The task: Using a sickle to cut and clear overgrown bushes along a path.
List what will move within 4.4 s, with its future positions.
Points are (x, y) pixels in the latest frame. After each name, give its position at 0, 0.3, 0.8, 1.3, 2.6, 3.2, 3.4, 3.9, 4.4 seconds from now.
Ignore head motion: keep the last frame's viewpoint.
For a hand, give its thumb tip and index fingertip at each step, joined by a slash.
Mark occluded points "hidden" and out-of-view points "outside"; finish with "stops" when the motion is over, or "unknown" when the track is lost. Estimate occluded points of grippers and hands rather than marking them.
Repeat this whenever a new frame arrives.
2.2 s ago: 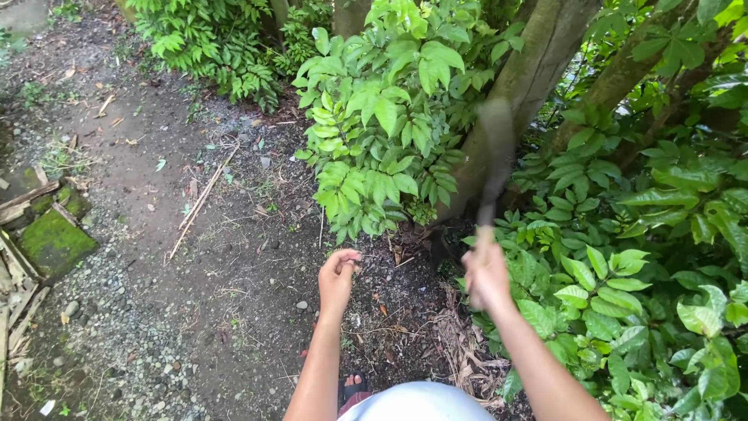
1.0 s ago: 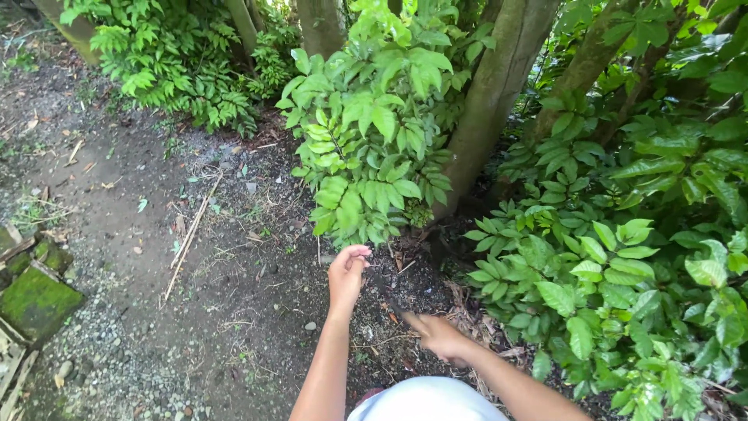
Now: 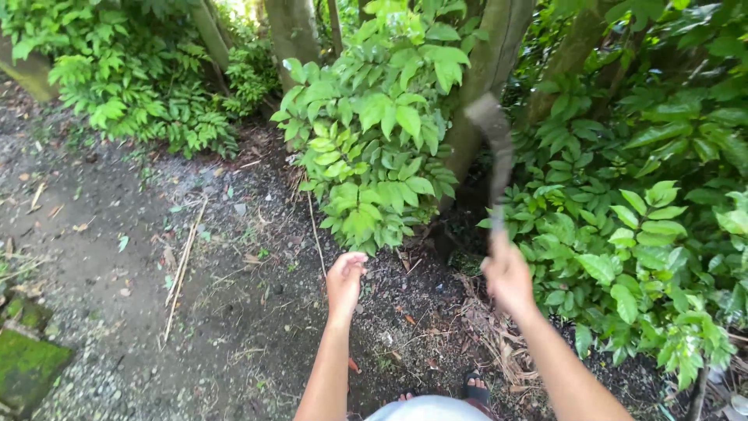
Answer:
curved sickle with wooden handle: (498, 205) (485, 195) (515, 215) (431, 297) (491, 212) (548, 170) (474, 224) (575, 151) (473, 258)
left hand: (358, 265)/(363, 254) (359, 265)/(364, 254) (357, 264)/(363, 253) (371, 259)/(377, 249) (388, 257)/(390, 244) stops
right hand: (488, 259)/(490, 259) (463, 251)/(475, 246) (491, 265)/(496, 265) (446, 338)/(444, 325) (501, 269)/(501, 254) (528, 231)/(535, 224) (489, 258)/(490, 260) (544, 205)/(552, 203) (493, 291)/(493, 293)

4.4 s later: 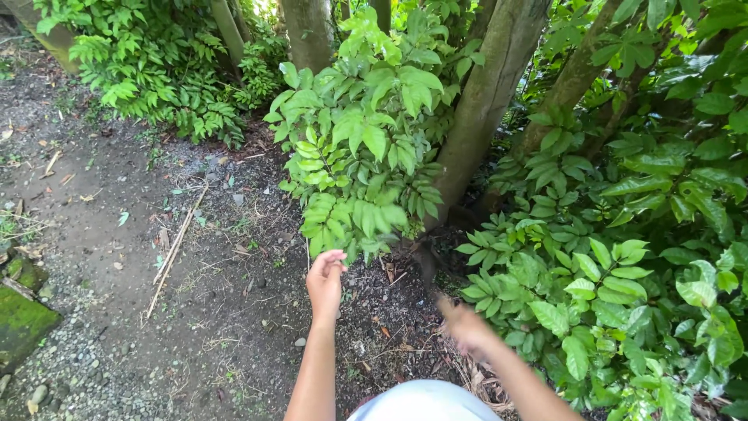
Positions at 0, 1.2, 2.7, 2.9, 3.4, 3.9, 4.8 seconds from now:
curved sickle with wooden handle: (429, 278) (453, 229) (463, 234) (367, 323) (473, 226) (440, 275) (488, 244)
left hand: (338, 264)/(341, 253) (329, 263)/(333, 253) (314, 263)/(319, 254) (316, 262)/(322, 252) (311, 264)/(318, 254) (310, 268)/(316, 259) (309, 273)/(315, 263)
right hand: (441, 315)/(443, 317) (440, 280)/(436, 297) (426, 290)/(439, 280) (377, 364)/(376, 334) (437, 276)/(451, 274) (434, 304)/(428, 326) (449, 284)/(453, 285)

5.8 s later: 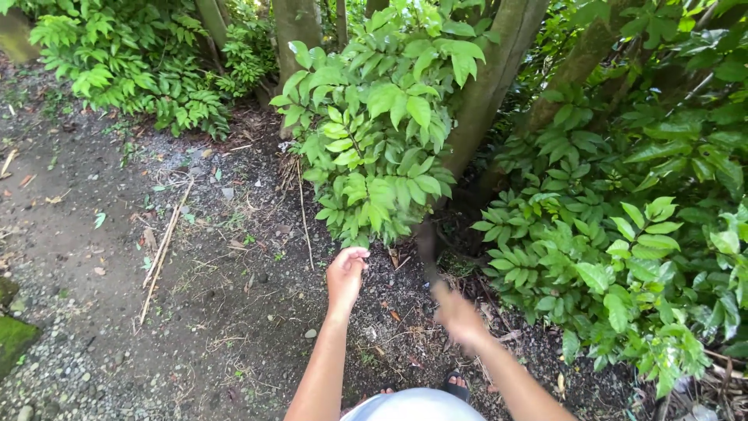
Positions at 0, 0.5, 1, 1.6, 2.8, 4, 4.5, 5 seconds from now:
curved sickle with wooden handle: (429, 263) (514, 202) (415, 283) (413, 319) (495, 203) (439, 300) (437, 255) (527, 214)
right hand: (441, 287)/(439, 304) (482, 254)/(489, 251) (435, 313)/(430, 301) (438, 351)/(433, 338) (461, 268)/(468, 263) (449, 318)/(450, 327) (441, 296)/(441, 296) (493, 264)/(497, 267)

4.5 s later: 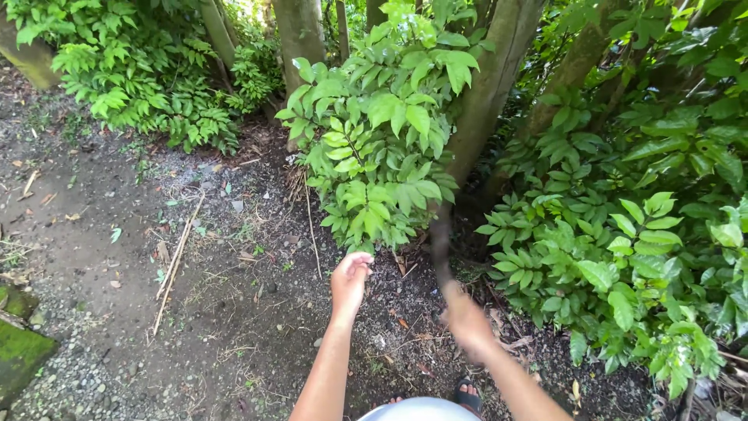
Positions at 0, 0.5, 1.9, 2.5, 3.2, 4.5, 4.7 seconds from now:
curved sickle with wooden handle: (442, 260) (529, 216) (491, 244) (431, 317) (420, 324) (473, 238) (416, 327)
right hand: (448, 301)/(448, 301) (498, 267)/(502, 269) (491, 279)/(493, 291) (447, 351)/(443, 330) (435, 367)/(439, 356) (465, 278)/(464, 295) (435, 359)/(427, 331)

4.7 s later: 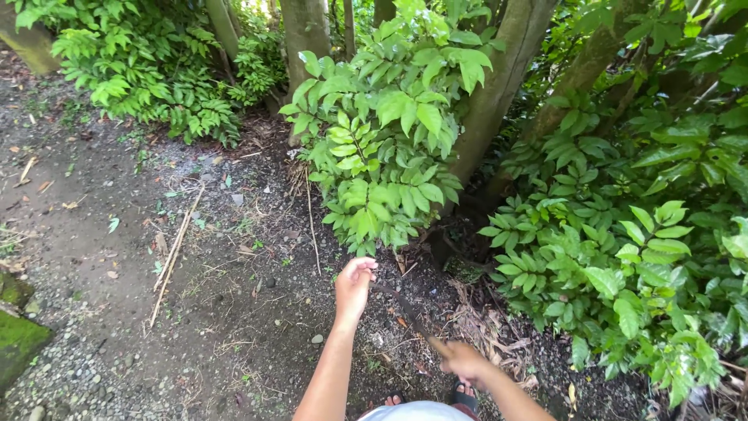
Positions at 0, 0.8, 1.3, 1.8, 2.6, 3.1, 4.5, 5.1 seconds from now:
curved sickle with wooden handle: (418, 325) (417, 332) (549, 206) (458, 249) (466, 245) (422, 333) (479, 238) (539, 150)
left hand: (367, 271)/(373, 261) (365, 268)/(371, 257) (365, 271)/(371, 260) (364, 268)/(369, 257) (364, 275)/(369, 264) (368, 274)/(373, 264) (392, 291)/(394, 278) (379, 292)/(380, 282)
right hand: (439, 357)/(430, 329) (438, 364)/(427, 335) (506, 251)/(513, 255) (475, 299)/(472, 292) (476, 301)/(484, 295) (458, 372)/(441, 344) (493, 284)/(495, 278) (498, 215)/(505, 211)

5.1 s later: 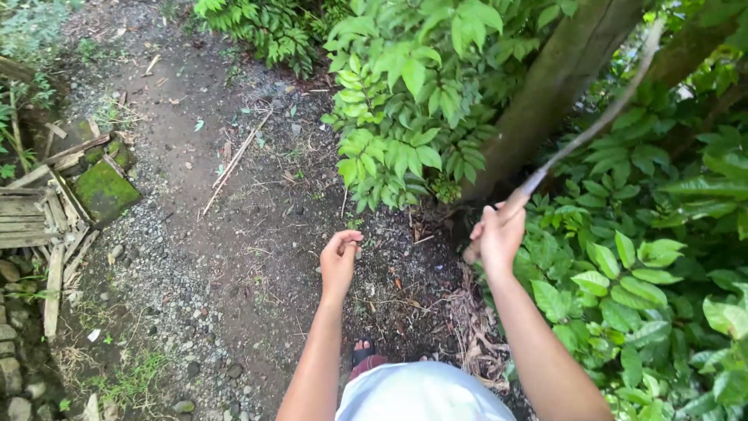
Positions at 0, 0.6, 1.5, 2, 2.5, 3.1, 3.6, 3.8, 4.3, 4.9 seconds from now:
curved sickle with wooden handle: (556, 157) (524, 182) (565, 133) (436, 230) (448, 209) (592, 161) (507, 248) (657, 297) (446, 291) (472, 342)
left hand: (353, 242)/(358, 234) (352, 252)/(357, 243) (359, 241)/(365, 233) (351, 246)/(356, 237) (356, 244)/(362, 233) (364, 211)/(371, 203) (384, 196)/(391, 193) (397, 196)/(405, 192) (410, 224)/(420, 223) (421, 267)/(433, 266)
right hand: (489, 211)/(499, 209) (496, 238)/(499, 240) (504, 193)/(514, 194) (450, 256)/(452, 286) (461, 231)/(461, 262) (525, 208)/(527, 212) (489, 285)/(484, 298) (558, 310)/(560, 320) (398, 329)/(410, 326) (422, 372)/(436, 375)

